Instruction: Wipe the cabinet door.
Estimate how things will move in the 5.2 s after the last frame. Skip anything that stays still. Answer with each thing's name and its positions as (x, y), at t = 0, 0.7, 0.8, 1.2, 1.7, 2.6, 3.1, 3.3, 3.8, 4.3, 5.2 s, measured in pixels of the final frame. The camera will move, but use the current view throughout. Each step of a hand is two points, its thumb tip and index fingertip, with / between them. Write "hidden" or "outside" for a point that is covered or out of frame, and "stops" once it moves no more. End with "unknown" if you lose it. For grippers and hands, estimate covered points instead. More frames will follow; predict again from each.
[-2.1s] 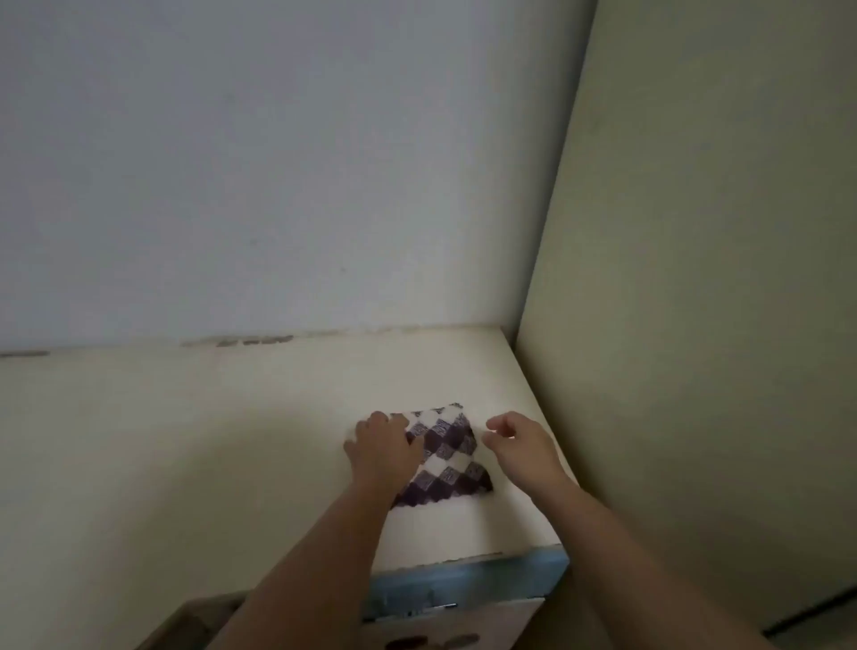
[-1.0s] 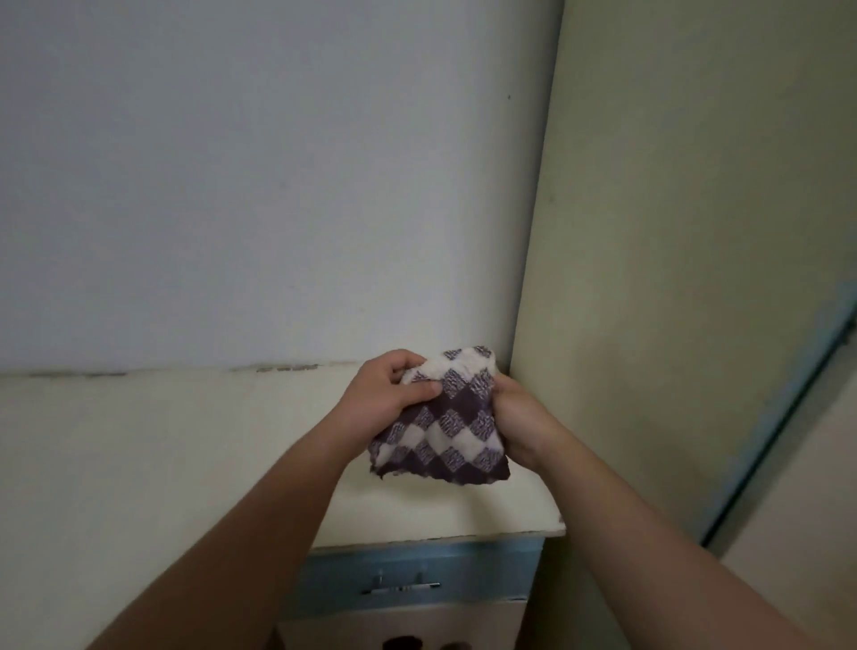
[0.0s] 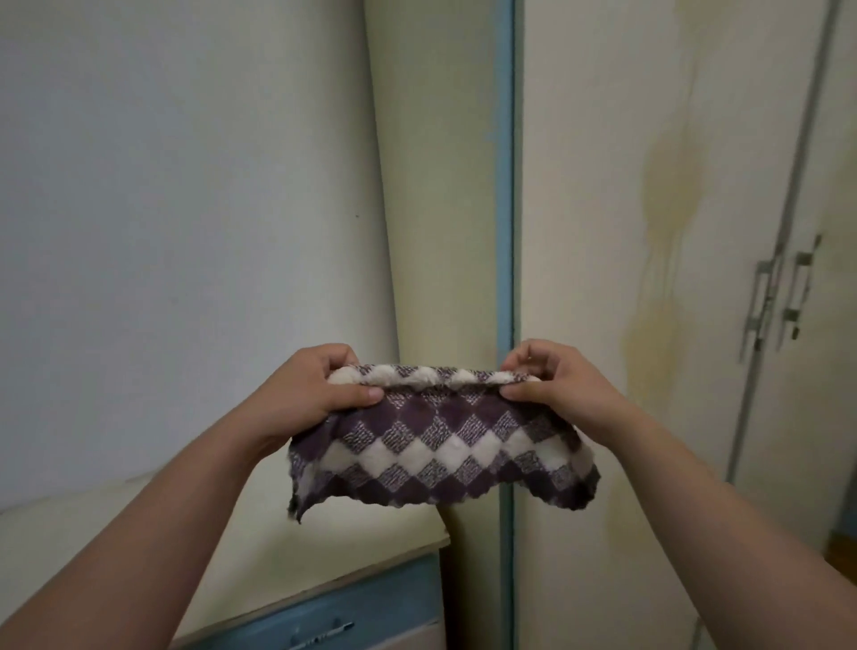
purple and white checkered rag: (442, 433) (692, 323) (685, 309) (672, 299) (650, 290) (675, 51) outside outside outside outside outside
left hand: (384, 391)/(357, 386) (573, 294)/(585, 289) (561, 283)/(567, 274) (552, 298)/(557, 302) (628, 272)/(543, 264) (654, 13)/outside outside outside outside outside outside
right hand: (497, 393)/(502, 373) (722, 266)/(736, 260) (716, 254)/(727, 249) (727, 241)/(693, 243) (639, 276)/(641, 239) (655, 37)/outside outside outside outside outside outside

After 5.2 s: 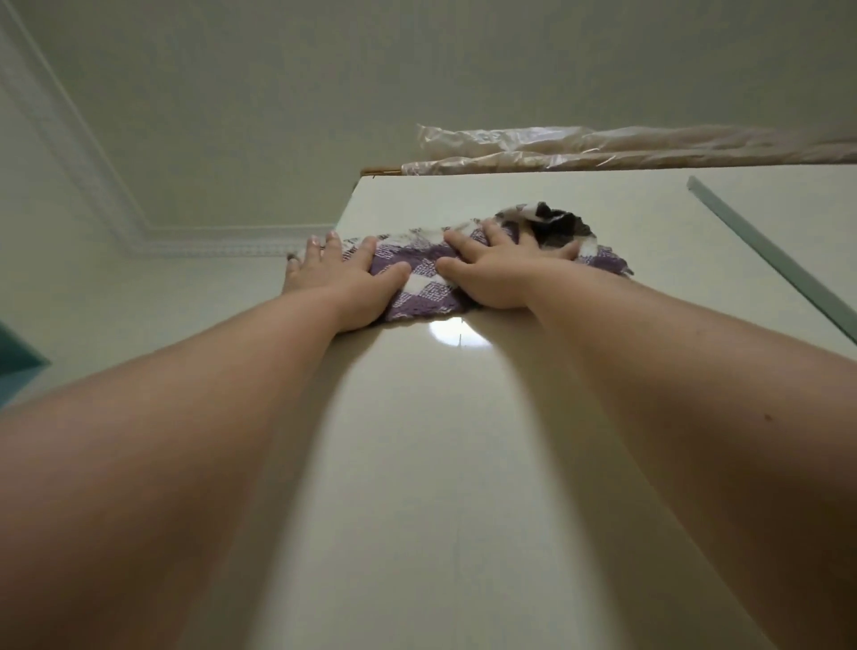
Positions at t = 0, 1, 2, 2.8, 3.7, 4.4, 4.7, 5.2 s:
purple and white checkered rag: (439, 268) (675, 371) (537, 626) (734, 520) outside hidden hidden hidden
left hand: (405, 263)/(373, 230) (687, 386)/(605, 299) outside/(427, 461) (798, 543)/(627, 386) outside/(562, 590) unknown
right hand: (438, 256)/(446, 227) (679, 362)/(705, 302) (516, 613)/(575, 466) (758, 516)/(775, 406) outside/(775, 602) unknown

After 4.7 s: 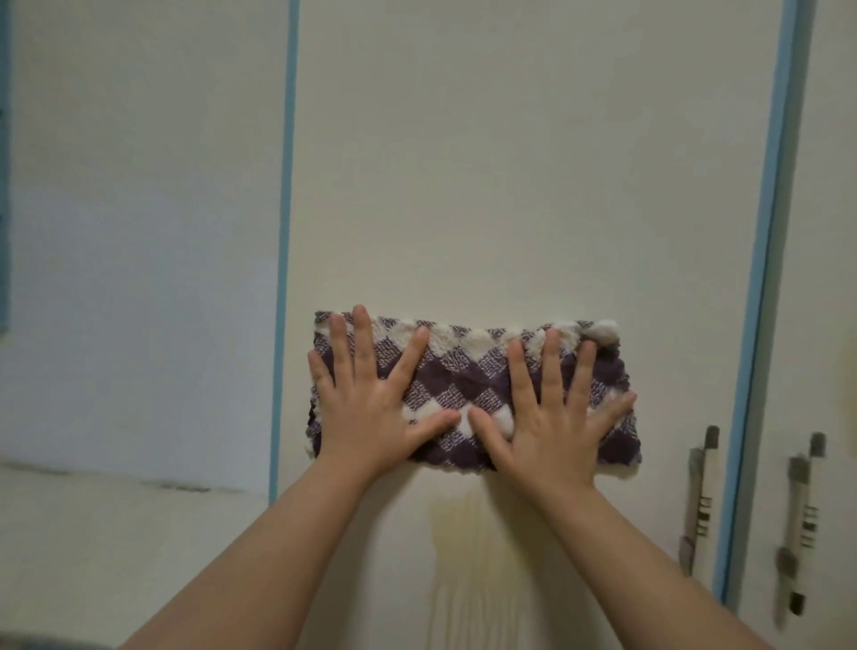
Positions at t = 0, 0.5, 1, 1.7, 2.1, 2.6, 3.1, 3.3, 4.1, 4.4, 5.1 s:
purple and white checkered rag: (469, 395) (565, 284) (516, 389) (427, 521) (414, 546) (418, 455) (453, 563) (487, 505) (532, 605) (516, 626) (412, 618)
left hand: (457, 406)/(416, 320) (575, 284)/(524, 194) (522, 392)/(481, 302) (431, 530)/(386, 439) (418, 542)/(374, 463) (425, 447)/(391, 384) (464, 566)/(444, 492) (494, 499)/(473, 432) (542, 614)/(521, 535) (512, 634)/(488, 556) (412, 628)/(383, 551)
right hand: (474, 399)/(514, 336) (600, 267)/(655, 209) (550, 372)/(600, 334) (457, 515)/(483, 463) (431, 527)/(476, 476) (438, 439)/(457, 390) (474, 555)/(495, 505) (504, 487)/(546, 432) (552, 601)/(592, 549) (529, 624)/(568, 559) (429, 605)/(451, 549)

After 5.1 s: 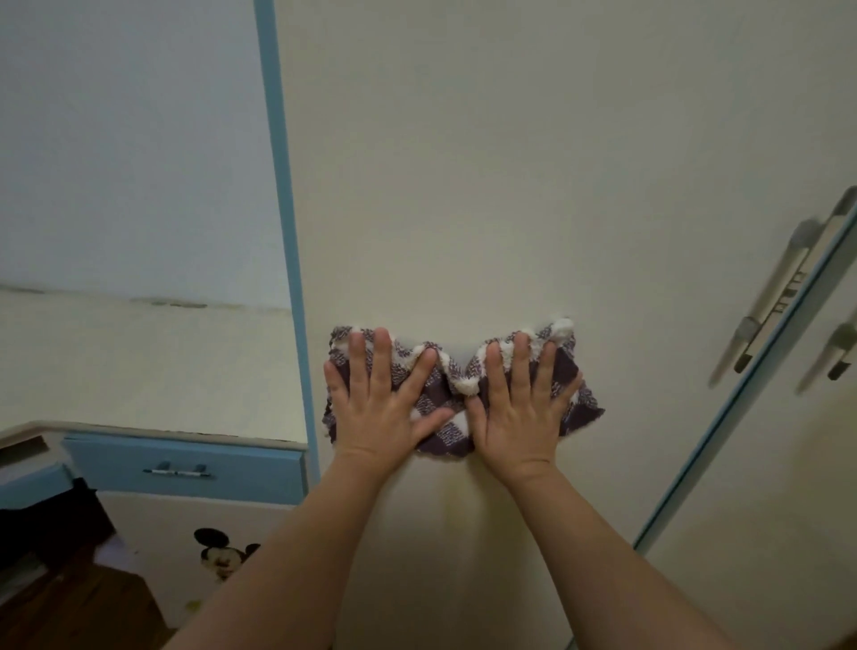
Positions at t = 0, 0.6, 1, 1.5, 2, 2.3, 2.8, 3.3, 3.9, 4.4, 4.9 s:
purple and white checkered rag: (458, 394) (393, 355) (483, 376) (635, 410) (572, 379) (518, 387) (413, 392) (362, 426) (495, 456) (617, 514) (496, 535)
left hand: (453, 403)/(426, 338) (388, 356)/(368, 292) (495, 381)/(478, 314) (640, 408)/(658, 356) (549, 379)/(543, 315) (481, 409)/(481, 329) (343, 412)/(311, 348) (307, 460)/(277, 412) (373, 480)/(338, 446) (366, 485)/(340, 452) (352, 506)/(325, 468)
right hand: (472, 384)/(500, 335) (386, 355)/(406, 293) (480, 377)/(512, 318) (650, 403)/(708, 363) (558, 365)/(630, 303) (468, 384)/(553, 318) (347, 409)/(372, 343) (323, 452)/(311, 418) (452, 461)/(481, 413) (589, 502)/(667, 483) (457, 513)/(516, 497)

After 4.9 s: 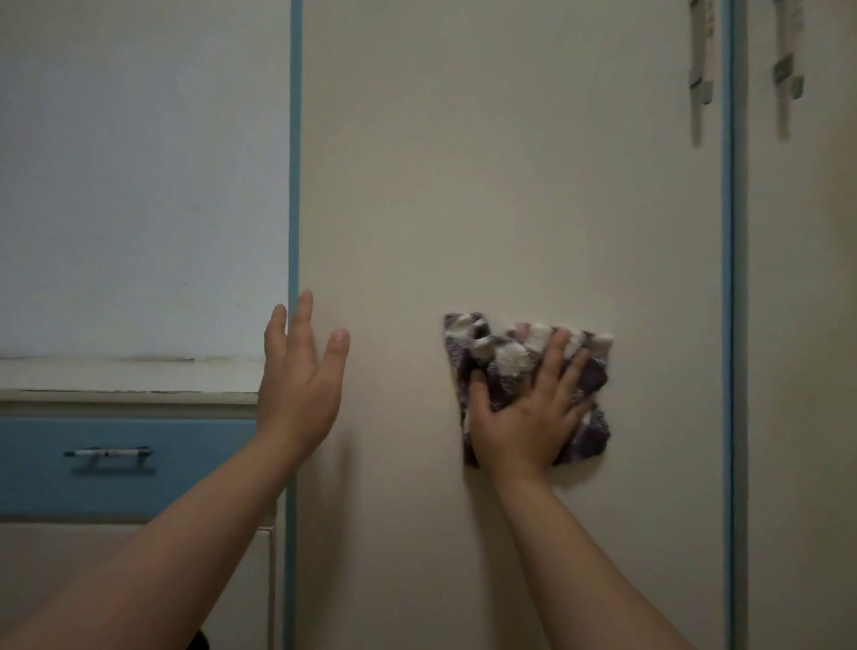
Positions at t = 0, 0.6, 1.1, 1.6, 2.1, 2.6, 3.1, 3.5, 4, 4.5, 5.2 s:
purple and white checkered rag: (528, 391) (362, 432) (586, 463) (674, 588) (449, 527) (364, 606) (562, 606) outside outside outside outside
left hand: (335, 324)/(305, 284) (359, 418)/(324, 362) (375, 426)/(328, 373) (370, 428)/(328, 376) (350, 435)/(321, 380) (364, 604)/(317, 534) (372, 580)/(319, 525) (374, 584)/(321, 526) (384, 600)/(320, 527) (386, 598)/(319, 529) (359, 583)/(318, 528)
right hand: (472, 370)/(539, 317) (307, 487)/(299, 404) (524, 475)/(534, 413) (613, 566)/(695, 513) (382, 553)/(413, 478) outside/(311, 585) (513, 634)/(519, 554) outside/(626, 592) outside outside/(565, 628) outside

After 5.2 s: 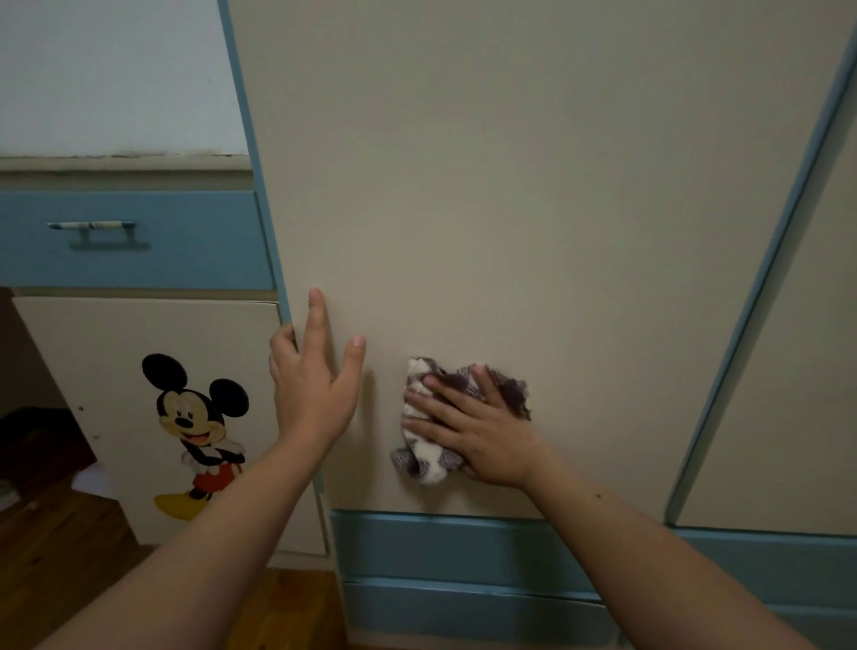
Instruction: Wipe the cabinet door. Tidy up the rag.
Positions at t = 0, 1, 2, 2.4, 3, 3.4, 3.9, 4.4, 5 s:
purple and white checkered rag: (458, 415) (372, 399) (344, 336) (300, 99) outside outside hidden hidden hidden
left hand: (356, 330)/(310, 282) (300, 338)/(310, 297) (270, 271)/(257, 230) outside outside unknown
right hand: (449, 432)/(410, 401) (373, 431)/(341, 393) (334, 365)/(297, 326) (256, 121)/(248, 114) outside outside unknown

